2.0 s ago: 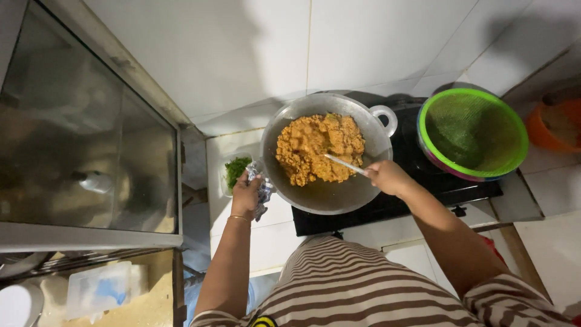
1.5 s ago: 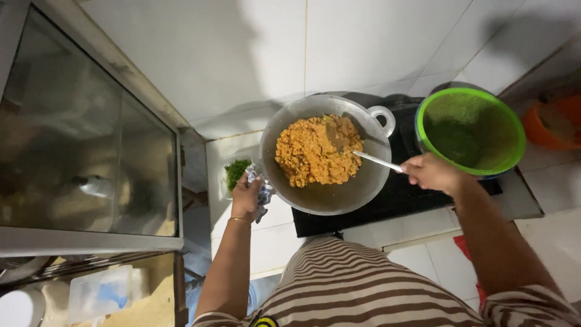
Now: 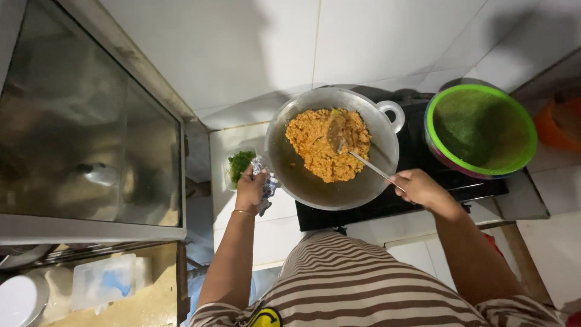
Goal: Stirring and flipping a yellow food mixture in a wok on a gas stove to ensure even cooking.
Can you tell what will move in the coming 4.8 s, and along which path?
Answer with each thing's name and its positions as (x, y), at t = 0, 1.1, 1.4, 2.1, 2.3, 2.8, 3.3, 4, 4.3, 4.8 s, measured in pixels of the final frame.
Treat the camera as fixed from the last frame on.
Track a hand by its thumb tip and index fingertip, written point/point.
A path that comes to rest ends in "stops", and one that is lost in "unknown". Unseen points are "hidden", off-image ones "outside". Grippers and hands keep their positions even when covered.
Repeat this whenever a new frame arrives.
long metal spatula: (369, 164) (382, 128) (364, 139) (368, 157) (372, 168) (404, 138) (378, 105) (380, 125) (405, 132) (370, 91)
right hand: (394, 179)/(391, 182) (399, 125)/(399, 138) (375, 144)/(376, 152) (391, 167)/(392, 166) (402, 177)/(400, 179) (432, 145)/(433, 150) (399, 108)/(398, 118) (401, 122)/(396, 125) (440, 137)/(425, 129) (388, 92)/(387, 96)

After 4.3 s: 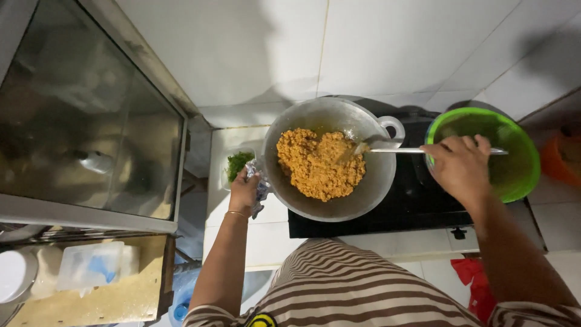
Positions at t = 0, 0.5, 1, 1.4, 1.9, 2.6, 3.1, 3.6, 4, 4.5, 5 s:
long metal spatula: (404, 151) (374, 106) (311, 101) (339, 125) (393, 107) (333, 119) (389, 112) (393, 139) (366, 163) (363, 170) (378, 158)
left hand: (258, 173)/(245, 169) (261, 174)/(253, 166) (258, 174)/(251, 166) (258, 172)/(252, 166) (258, 173)/(247, 168) (263, 175)/(256, 167) (260, 174)/(248, 168) (262, 173)/(255, 164) stops
right hand: (438, 160)/(424, 150) (392, 108)/(390, 112) (317, 88)/(316, 94) (356, 116)/(353, 119) (428, 120)/(407, 105) (349, 111)/(348, 116) (425, 108)/(402, 103) (403, 125)/(405, 133) (381, 164)/(383, 173) (379, 176)/(377, 177) (399, 171)/(392, 167)

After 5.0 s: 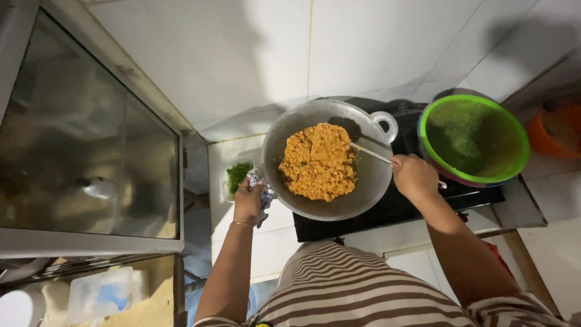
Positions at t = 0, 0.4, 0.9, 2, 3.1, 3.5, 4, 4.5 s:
long metal spatula: (374, 154) (378, 155) (367, 173) (365, 168) (366, 180) (394, 170) (404, 186) (386, 177)
right hand: (396, 164)/(389, 161) (401, 169)/(397, 163) (389, 182)/(385, 181) (388, 175)/(390, 178) (389, 193)/(381, 188) (421, 189)/(411, 179) (439, 206)/(420, 191) (419, 193)/(399, 183)

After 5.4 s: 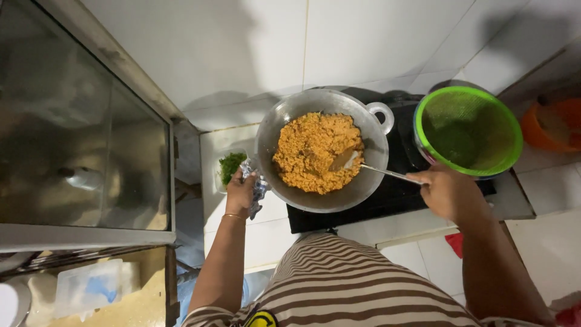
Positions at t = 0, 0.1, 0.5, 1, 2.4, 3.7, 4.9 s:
long metal spatula: (390, 174) (389, 178) (362, 168) (382, 172) (362, 168) (333, 154) (352, 147)
right hand: (426, 186)/(408, 174) (425, 189)/(406, 181) (389, 182)/(376, 176) (422, 192)/(405, 184) (395, 185)/(383, 176) (356, 171)/(343, 163) (373, 154)/(366, 153)

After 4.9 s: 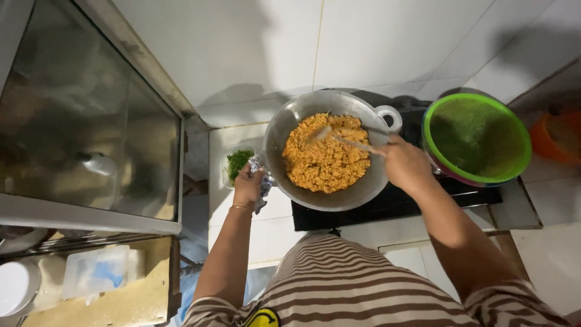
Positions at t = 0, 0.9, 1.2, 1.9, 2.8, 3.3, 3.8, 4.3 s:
long metal spatula: (360, 146) (367, 168) (380, 169) (358, 151) (352, 168) (371, 171) (384, 175) (369, 164)
right hand: (381, 153)/(373, 153) (398, 177)/(389, 173) (415, 182)/(404, 179) (382, 166)/(372, 161) (377, 188)/(363, 179) (395, 185)/(384, 180) (415, 186)/(400, 182) (397, 181)/(385, 174)

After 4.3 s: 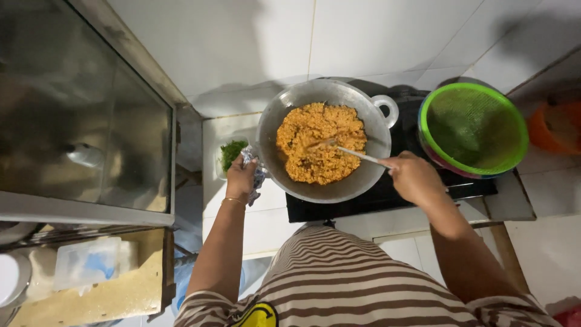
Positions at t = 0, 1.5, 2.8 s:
long metal spatula: (363, 156) (370, 169) (352, 169)
right hand: (390, 173)/(378, 166) (398, 183)/(385, 179) (377, 189)/(364, 177)

